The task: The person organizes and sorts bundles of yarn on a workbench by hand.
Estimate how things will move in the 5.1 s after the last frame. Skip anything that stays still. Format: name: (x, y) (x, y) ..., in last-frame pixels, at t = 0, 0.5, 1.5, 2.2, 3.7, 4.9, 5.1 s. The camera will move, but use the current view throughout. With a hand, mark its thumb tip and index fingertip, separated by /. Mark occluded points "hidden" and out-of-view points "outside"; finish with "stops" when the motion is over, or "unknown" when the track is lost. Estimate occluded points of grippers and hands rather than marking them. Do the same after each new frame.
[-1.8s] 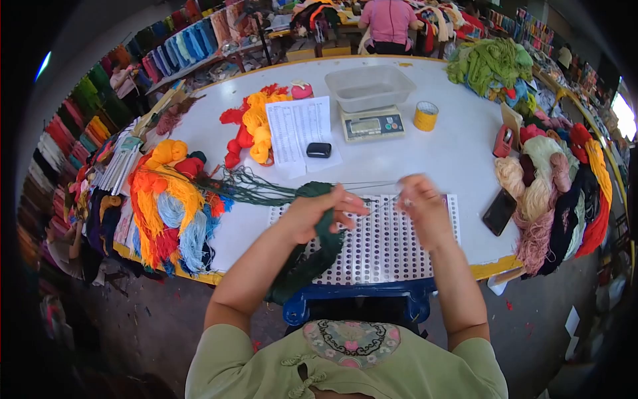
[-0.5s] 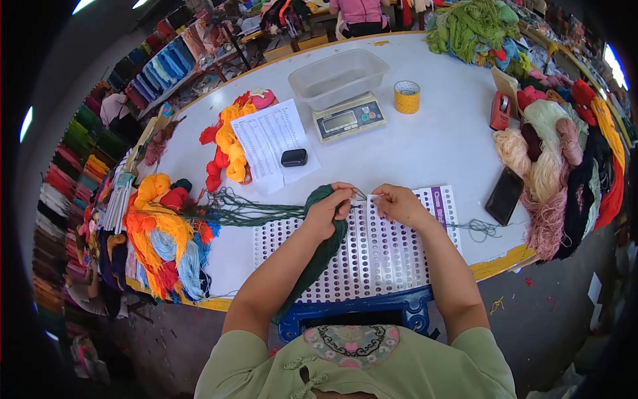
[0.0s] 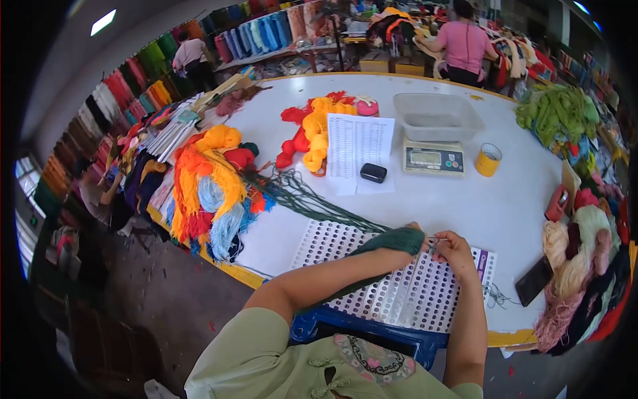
dark green yarn bundle: (384, 244) (284, 244) (362, 280) (331, 209) (363, 245) (342, 272) (343, 271)
left hand: (426, 245)/(420, 242) (319, 179)/(323, 186) (390, 237)/(413, 238) (347, 138)/(358, 139) (437, 244)/(433, 244) (420, 233)/(446, 233) (428, 240)/(446, 237)
right hand: (436, 241)/(434, 239) (434, 240)/(433, 238) (406, 252)/(403, 251) (484, 242)/(482, 239) (449, 243)/(446, 241) (433, 255)/(431, 255) (443, 252)/(439, 253)

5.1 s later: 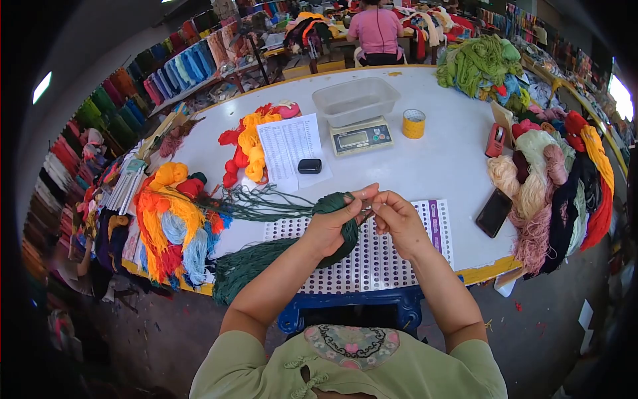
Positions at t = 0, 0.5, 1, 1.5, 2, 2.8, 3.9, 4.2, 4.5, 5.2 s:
dark green yarn bundle: (294, 244) (300, 242) (305, 239) (317, 241) (304, 225) (315, 219) (291, 223) (306, 238) (308, 239) (284, 243)
left hand: (356, 196)/(374, 191) (364, 199)/(379, 194) (370, 199)/(383, 195) (305, 177)/(317, 175) (382, 204)/(381, 199) (379, 195)/(383, 197) (318, 169)/(352, 168) (362, 187)/(389, 186) (367, 187)/(392, 186) (253, 161)/(261, 151)
right hand: (376, 204)/(374, 206) (378, 205)/(374, 210) (380, 205)/(377, 207) (478, 191)/(472, 193) (400, 202)/(400, 202) (398, 206)/(397, 204) (387, 196)/(385, 189) (373, 210)/(373, 207) (381, 206)/(380, 207) (569, 216)/(567, 214)

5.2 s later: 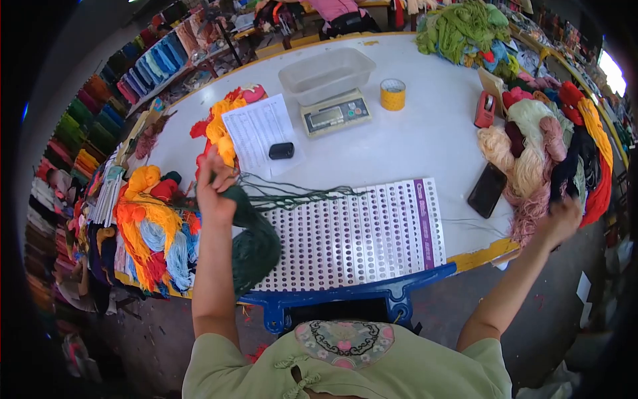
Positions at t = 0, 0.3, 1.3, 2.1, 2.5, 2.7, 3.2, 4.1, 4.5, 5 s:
dark green yarn bundle: (255, 244) (281, 215) (293, 207) (256, 237) (270, 244) (272, 246) (290, 231) (298, 208) (304, 208) (327, 221)
left hand: (211, 159)/(219, 147) (371, 184)/(371, 181) (383, 196)/(392, 188) (263, 164)/(278, 163) (313, 176)/(367, 172) (326, 177)/(372, 175) (253, 175)/(259, 170) (394, 186)/(394, 189) (384, 182)/(390, 184) (345, 175)/(341, 184)
right hand: (572, 200)/(569, 197) (391, 180)/(392, 180) (389, 189)/(388, 183) (383, 185)/(383, 182) (348, 210)/(348, 200) (361, 208)/(363, 204) (533, 184)/(531, 190) (402, 181)/(402, 182) stops

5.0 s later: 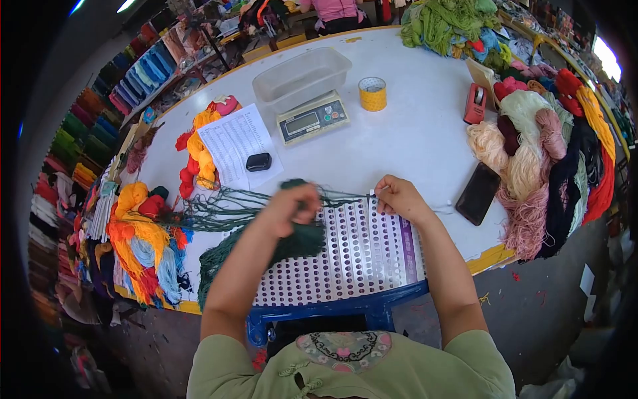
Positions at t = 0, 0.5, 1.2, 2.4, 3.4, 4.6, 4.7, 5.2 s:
dark green yarn bundle: (297, 239) (225, 245) (246, 257) (278, 222) (281, 223) (275, 224) (292, 240) (217, 258)
left hand: (315, 190)/(310, 199) (250, 184)/(291, 178) (305, 193)/(328, 197) (380, 195)/(382, 196) (373, 189)/(375, 189) (351, 201)/(347, 214) (306, 192)/(297, 199) (247, 202)/(278, 190)
right hand: (379, 194)/(378, 194) (356, 196)/(354, 188) (337, 210)/(336, 210) (389, 190)/(388, 190) (386, 197)/(384, 191) (387, 192)/(386, 192) (387, 192)/(387, 193) (370, 199)/(373, 190)

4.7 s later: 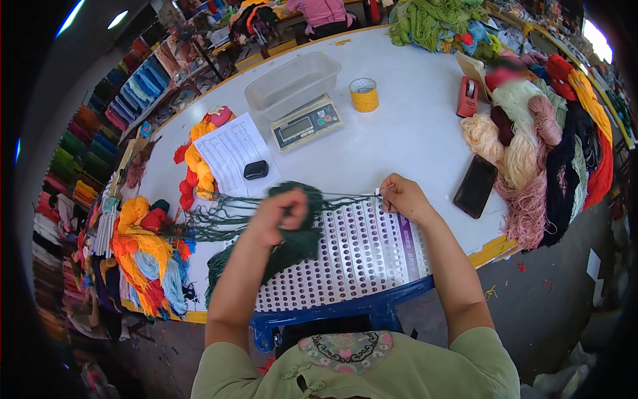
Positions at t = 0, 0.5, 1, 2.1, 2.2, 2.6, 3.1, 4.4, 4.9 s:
dark green yarn bundle: (291, 244) (222, 263) (240, 281) (247, 276) (244, 274) (257, 268) (282, 231) (282, 238) (305, 245)
left hand: (302, 197)/(294, 204) (243, 210)/(273, 196) (283, 228)/(330, 202) (308, 219)/(331, 212) (295, 214)/(313, 215) (226, 190)/(240, 173) (381, 196)/(379, 187) (391, 196)/(397, 193) (328, 189)/(323, 197)
right hand: (383, 191)/(384, 192) (367, 199)/(369, 191) (319, 236)/(319, 231) (340, 228)/(339, 227) (379, 204)/(377, 204) (542, 171)/(540, 167) (391, 190)/(392, 193) (388, 195)/(386, 187) (392, 189)/(391, 191)

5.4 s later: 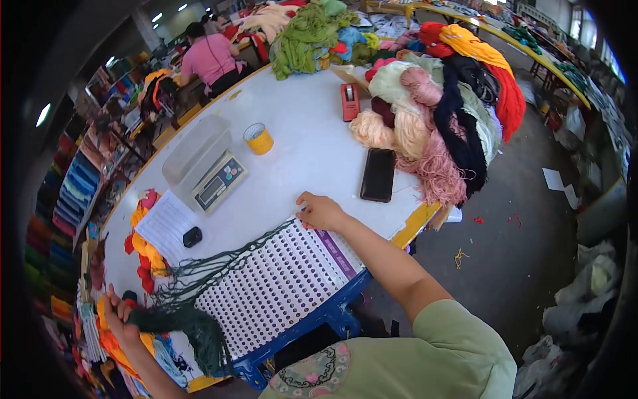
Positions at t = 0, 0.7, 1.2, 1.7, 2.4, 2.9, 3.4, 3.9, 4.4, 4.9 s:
dark green yarn bundle: (191, 324) (201, 319) (201, 339) (227, 341) (219, 282) (251, 73) (285, 135) stops
left hand: (102, 293)/(107, 285) (164, 341)/(207, 356) (160, 380)/(133, 356) outside/(212, 395) (136, 383)/(116, 357) (211, 332)/(206, 322) (220, 333)/(215, 325) (244, 345)/(235, 325) (391, 266)/(402, 239) (406, 265)/(411, 234)
right hand: (301, 215)/(301, 209) (178, 330)/(161, 321) (197, 377)/(189, 368) (184, 396)/(172, 383) (167, 393)/(151, 347) (152, 62)/(159, 45) (319, 234)/(307, 206) (456, 393)/(472, 386) (469, 376)/(480, 370) outside

